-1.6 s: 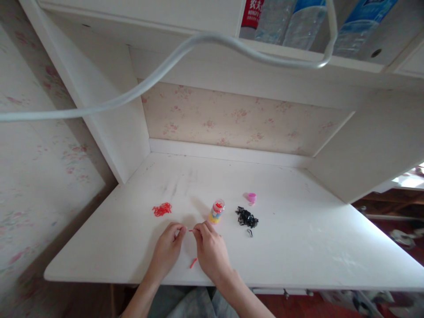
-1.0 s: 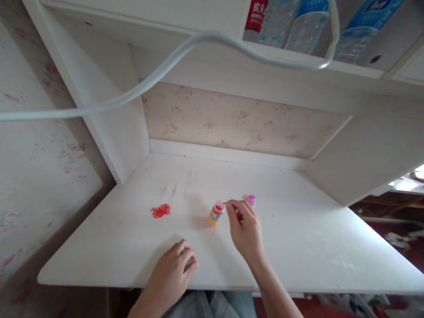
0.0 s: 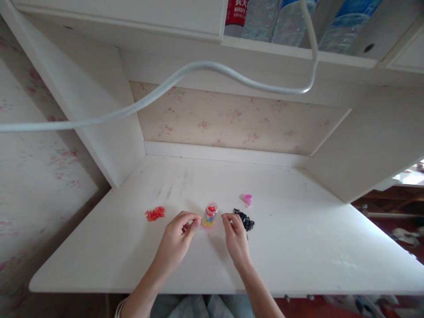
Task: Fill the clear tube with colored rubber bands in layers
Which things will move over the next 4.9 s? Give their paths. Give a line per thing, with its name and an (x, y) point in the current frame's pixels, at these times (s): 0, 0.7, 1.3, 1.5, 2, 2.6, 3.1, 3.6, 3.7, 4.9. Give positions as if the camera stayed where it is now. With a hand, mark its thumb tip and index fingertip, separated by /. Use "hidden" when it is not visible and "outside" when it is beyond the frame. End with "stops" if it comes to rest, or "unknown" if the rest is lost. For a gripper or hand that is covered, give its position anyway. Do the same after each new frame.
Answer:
red rubber band: (201, 219) (217, 205) hidden hidden hidden hidden hidden hidden hidden hidden
red rubber band: hidden hidden hidden hidden hidden hidden (165, 211) (182, 211) (185, 213) hidden
left hand: (200, 220)/(202, 220) (215, 203)/(214, 203) (192, 214)/(190, 212) (187, 233)/(188, 232) (163, 227)/(164, 223) (155, 221)/(155, 219) (166, 214)/(166, 213) (185, 214)/(182, 211) (188, 214)/(184, 213) (195, 216)/(211, 207)
right hand: (226, 217)/(221, 219) (226, 227)/(220, 231) stops

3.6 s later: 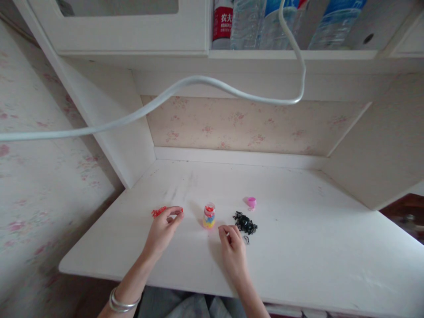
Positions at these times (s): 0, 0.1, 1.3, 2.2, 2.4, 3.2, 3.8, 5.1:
left hand: (183, 213)/(182, 211) (185, 213)/(184, 212) (191, 215)/(208, 207) (194, 209)/(208, 208) (186, 231)/(196, 238) (167, 243)/(162, 250) (167, 242)/(165, 245) (160, 217)/(164, 211)
right hand: (222, 229)/(217, 232) (222, 229)/(217, 233) (222, 229)/(217, 233) (222, 230)/(217, 234) (223, 231)/(218, 236) (173, 227)/(170, 229) (177, 219)/(172, 224) (211, 234)/(206, 240)

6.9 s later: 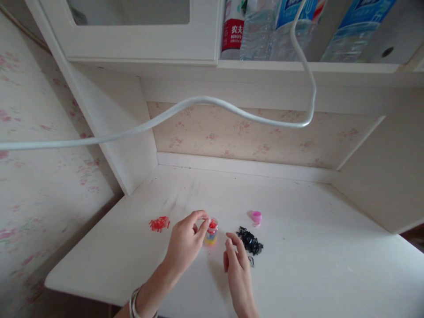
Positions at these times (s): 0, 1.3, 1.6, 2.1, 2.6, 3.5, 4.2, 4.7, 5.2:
red rubber band: hidden (167, 225) (171, 225) (179, 226) (191, 228) hidden hidden hidden hidden
left hand: (209, 221)/(208, 219) (183, 265)/(190, 263) (185, 268)/(192, 269) (187, 269)/(193, 271) unknown
right hand: (230, 241)/(225, 236) (169, 231)/(169, 223) (175, 226)/(174, 230) (181, 227)/(179, 228) (192, 235)/(188, 234) (219, 225)/(217, 224) (219, 256)/(218, 257) (221, 256)/(218, 257) (222, 255)/(219, 258)

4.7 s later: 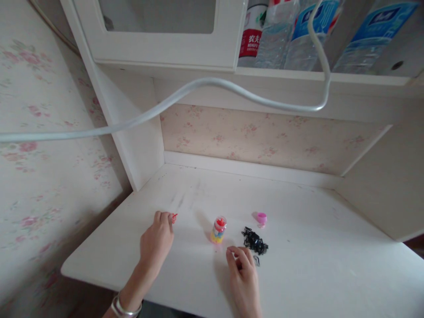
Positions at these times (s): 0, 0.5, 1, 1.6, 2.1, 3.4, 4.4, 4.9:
left hand: (171, 218)/(169, 220) (214, 219)/(215, 221) (199, 219)/(199, 221) (178, 243)/(169, 269) (170, 242)/(162, 266) (171, 244)/(164, 266) (176, 244)/(169, 264) (177, 244)/(169, 264)
right hand: (230, 251)/(226, 253) (231, 251)/(227, 254) (231, 251)/(227, 254) (189, 249)/(184, 251) (175, 220)/(174, 218) (216, 217)/(211, 215) (224, 220)/(220, 218) (234, 227)/(230, 230)

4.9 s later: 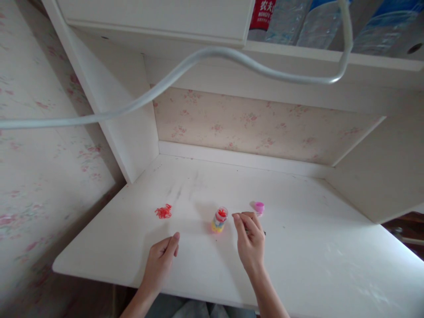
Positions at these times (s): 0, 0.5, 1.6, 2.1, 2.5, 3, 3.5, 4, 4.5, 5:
red rubber band: hidden hidden hidden hidden (160, 211) (209, 210) hidden hidden hidden hidden
left hand: (178, 236)/(171, 256) (181, 236)/(174, 256) (182, 236)/(175, 256) (158, 222)/(157, 219) (158, 216)/(158, 216) (204, 212)/(204, 211) (217, 212)/(218, 210) (185, 243)/(187, 247) (170, 237)/(168, 248) (172, 237)/(169, 247)
right hand: (237, 218)/(232, 220) (232, 235)/(228, 243) (231, 235)/(228, 244) (230, 236)/(227, 244) (233, 237)/(229, 246) (235, 239)/(230, 249) (235, 239)/(231, 250) (190, 248)/(184, 253) (174, 216)/(172, 218) (183, 215)/(178, 221)

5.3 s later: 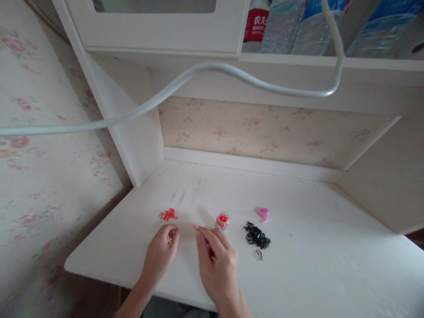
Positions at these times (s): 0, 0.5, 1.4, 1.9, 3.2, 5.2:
red rubber band: (195, 227) (225, 216) hidden hidden hidden hidden
red rubber band: hidden hidden (197, 213) (218, 209) (227, 217) hidden
left hand: (178, 230)/(179, 230) (175, 219)/(178, 222) (196, 213)/(196, 210) (221, 209)/(219, 209) (226, 214)/(226, 212) unknown
right hand: (202, 234)/(195, 229) (229, 219)/(222, 215) (222, 224)/(221, 218) (243, 227)/(238, 223) (242, 246)/(239, 242) (166, 218)/(162, 215)

